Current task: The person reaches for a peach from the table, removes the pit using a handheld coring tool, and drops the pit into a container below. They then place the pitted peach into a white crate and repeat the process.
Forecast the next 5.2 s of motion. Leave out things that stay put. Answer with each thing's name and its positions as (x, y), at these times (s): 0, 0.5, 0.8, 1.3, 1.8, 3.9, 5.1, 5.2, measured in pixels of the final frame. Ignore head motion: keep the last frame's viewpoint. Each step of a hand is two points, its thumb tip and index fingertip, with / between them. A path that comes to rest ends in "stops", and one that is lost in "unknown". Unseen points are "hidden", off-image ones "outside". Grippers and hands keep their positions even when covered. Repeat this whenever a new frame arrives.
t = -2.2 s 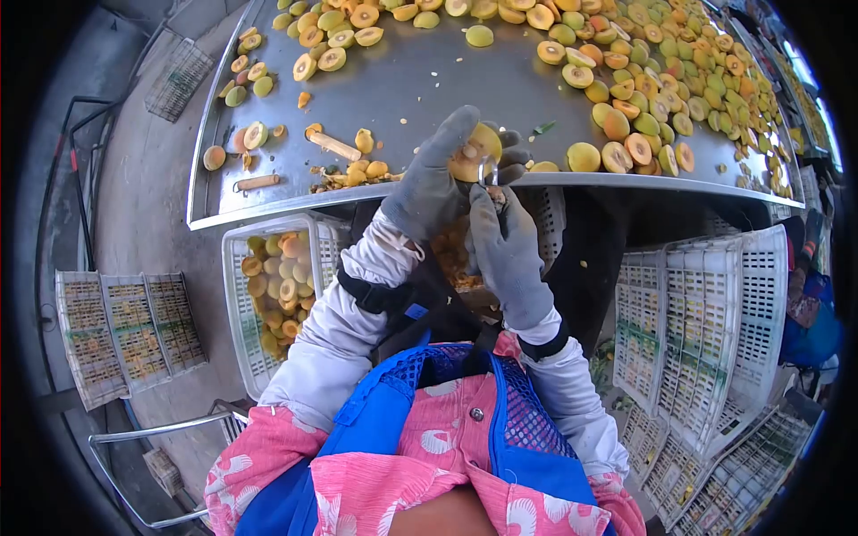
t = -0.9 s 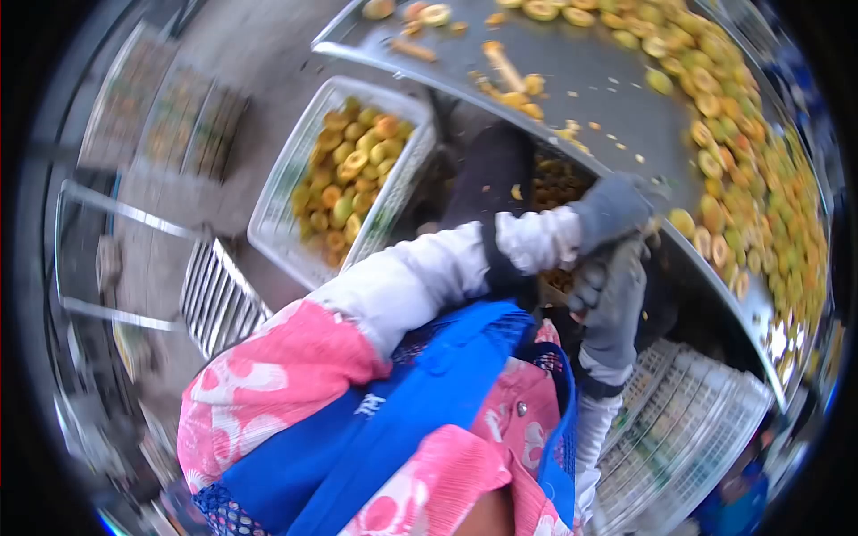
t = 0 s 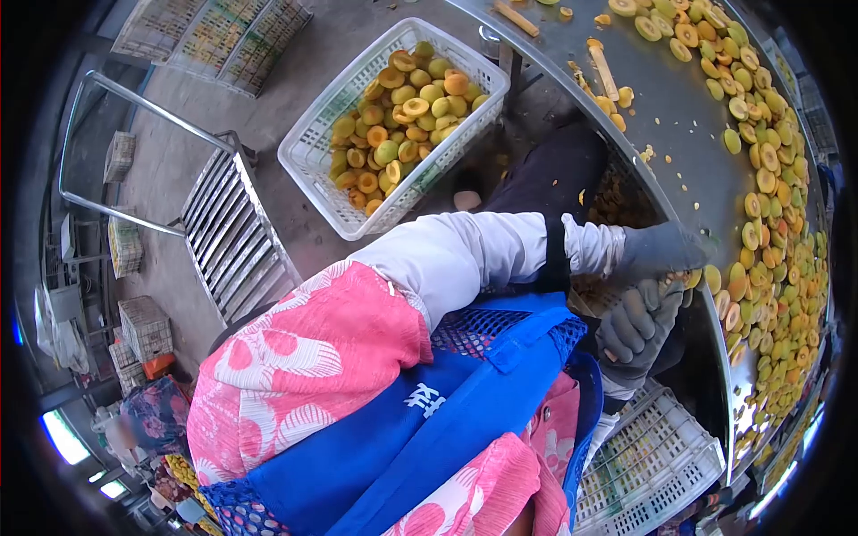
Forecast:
metal loop coring tool: hidden (653, 289) (650, 248) (664, 239) (653, 297) hidden (740, 347) (736, 347)
yellow peach half: (689, 277) (655, 219) (568, 137) (677, 238) (602, 171) hidden hidden hidden
left hand: (713, 262)/(700, 283) (662, 171)/(675, 213) (569, 90)/(590, 128) (701, 188)/(687, 244) (626, 135)/(621, 159) unknown
right hand: (680, 285)/(656, 303) (656, 291)/(630, 298) (653, 255)/(625, 272) (660, 241)/(630, 271) (648, 290)/(632, 302) unknown

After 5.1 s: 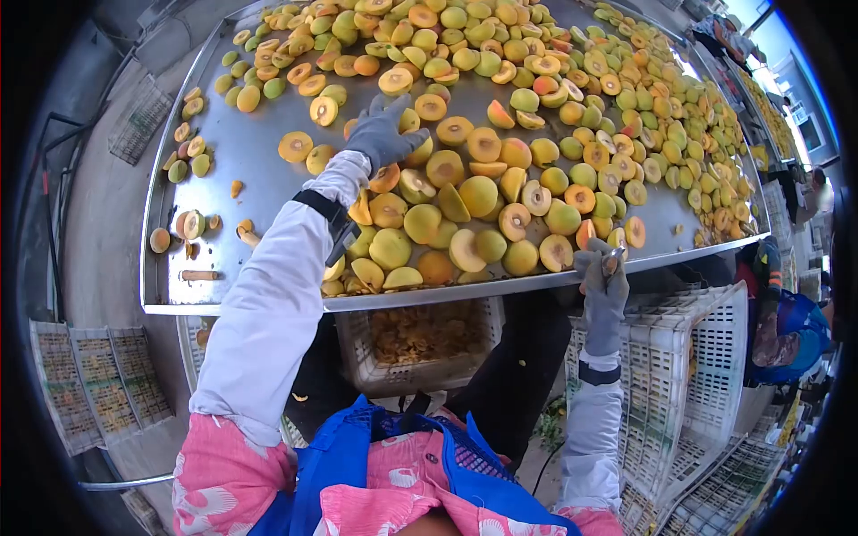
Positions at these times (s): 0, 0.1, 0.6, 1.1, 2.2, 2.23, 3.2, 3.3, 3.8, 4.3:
metal loop coring tool: (611, 261) (607, 268) (572, 263) (465, 301) (430, 388) (430, 388) (426, 392) (423, 394) (420, 388) (418, 352)
yellow-orange peach half: (454, 131) (454, 131) (454, 181) (452, 256) (429, 356) (429, 357) (439, 365) (435, 371) (433, 351) hidden
heap of peach halves: (449, 201) (451, 198) (406, 217) stops
left hand: (421, 136)/(401, 103) (435, 144)/(415, 121) (489, 149)/(478, 127) (463, 263)/(455, 228) (405, 339)/(434, 329) (407, 340)/(435, 332) (417, 344)/(455, 333) (412, 343)/(464, 350) (407, 319)/(454, 338) (265, 311)/(259, 296)
right hand: (594, 259)/(595, 243) (593, 262)/(593, 247) (556, 268)/(561, 255) (451, 319)/(447, 317) (413, 388)/(401, 396) (412, 388)/(401, 401) (420, 398)/(406, 425) (423, 400)/(406, 432) (431, 389)/(415, 424) (423, 358)/(416, 386)

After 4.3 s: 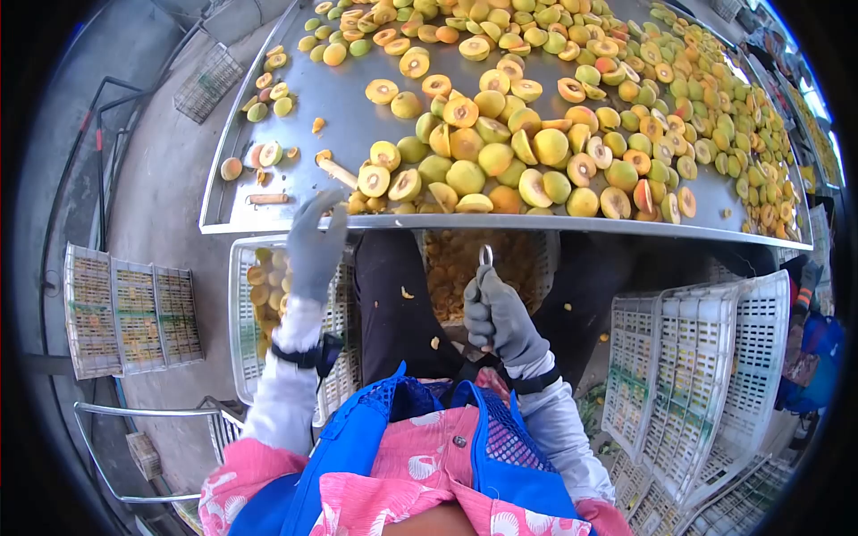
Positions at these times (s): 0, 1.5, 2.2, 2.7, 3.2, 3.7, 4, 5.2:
metal loop coring tool: (485, 261) (559, 224) (539, 258) (530, 265) (520, 273) (480, 286) (475, 285) (502, 256)
orange peach half: hidden (561, 201) (546, 240) (545, 249) (533, 261) (470, 244) (327, 284) hidden
left hand: (341, 207)/(336, 196) (563, 170)/(579, 169) (531, 201)/(562, 211) (541, 206)/(559, 227) (536, 223)/(559, 246) (442, 208)/(481, 217) (310, 261)/(327, 261) (446, 92)/(436, 78)
right hand: (489, 268)/(478, 297) (553, 235)/(533, 246) (516, 264)/(509, 260) (529, 266)/(506, 308) (533, 282)/(497, 326) (500, 291)/(470, 331) (485, 284)/(462, 319) (504, 267)/(490, 291)

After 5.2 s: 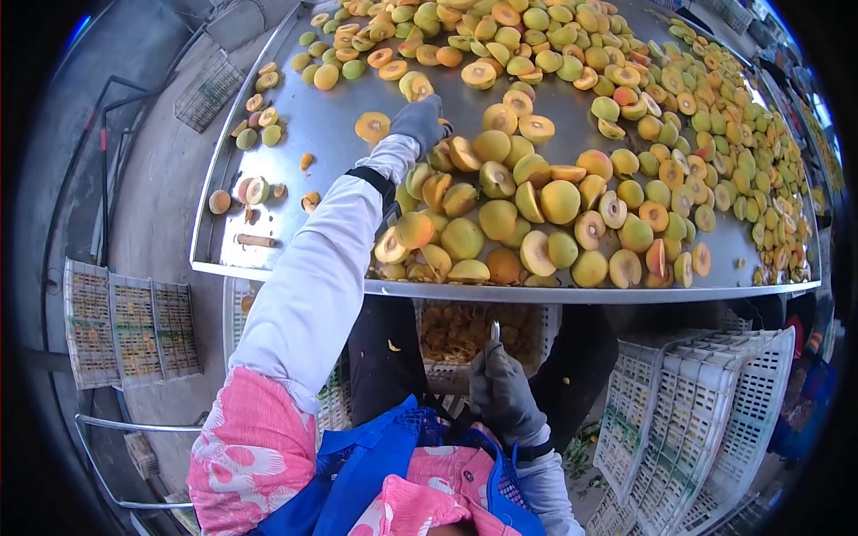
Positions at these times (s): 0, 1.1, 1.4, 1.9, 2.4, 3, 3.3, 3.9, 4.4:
metal loop coring tool: (495, 335) (466, 387) (452, 390) (455, 397) (458, 404) (459, 356) (505, 349) (454, 331) (426, 395)
orange peach half: hidden (454, 383) (463, 377) (475, 372) (475, 394) hidden hidden hidden hidden
orange peach half: hidden hidden hidden hidden hidden hidden hidden (413, 266) (411, 399)
left hand: (445, 130)/(433, 112) (430, 343)/(465, 347) (453, 339)/(477, 352) (474, 335)/(495, 352) (465, 345)/(492, 377) (271, 323)/(267, 319) (431, 218)/(420, 201) (422, 274)/(422, 244) (395, 382)/(423, 364)
right hand: (496, 348)/(479, 371) (447, 391)/(441, 377) (449, 399)/(432, 414) (460, 391)/(442, 418) (467, 410)/(440, 439) (455, 367)/(451, 387) (496, 357)/(488, 375) (446, 352)/(441, 359) (416, 407)/(407, 410)

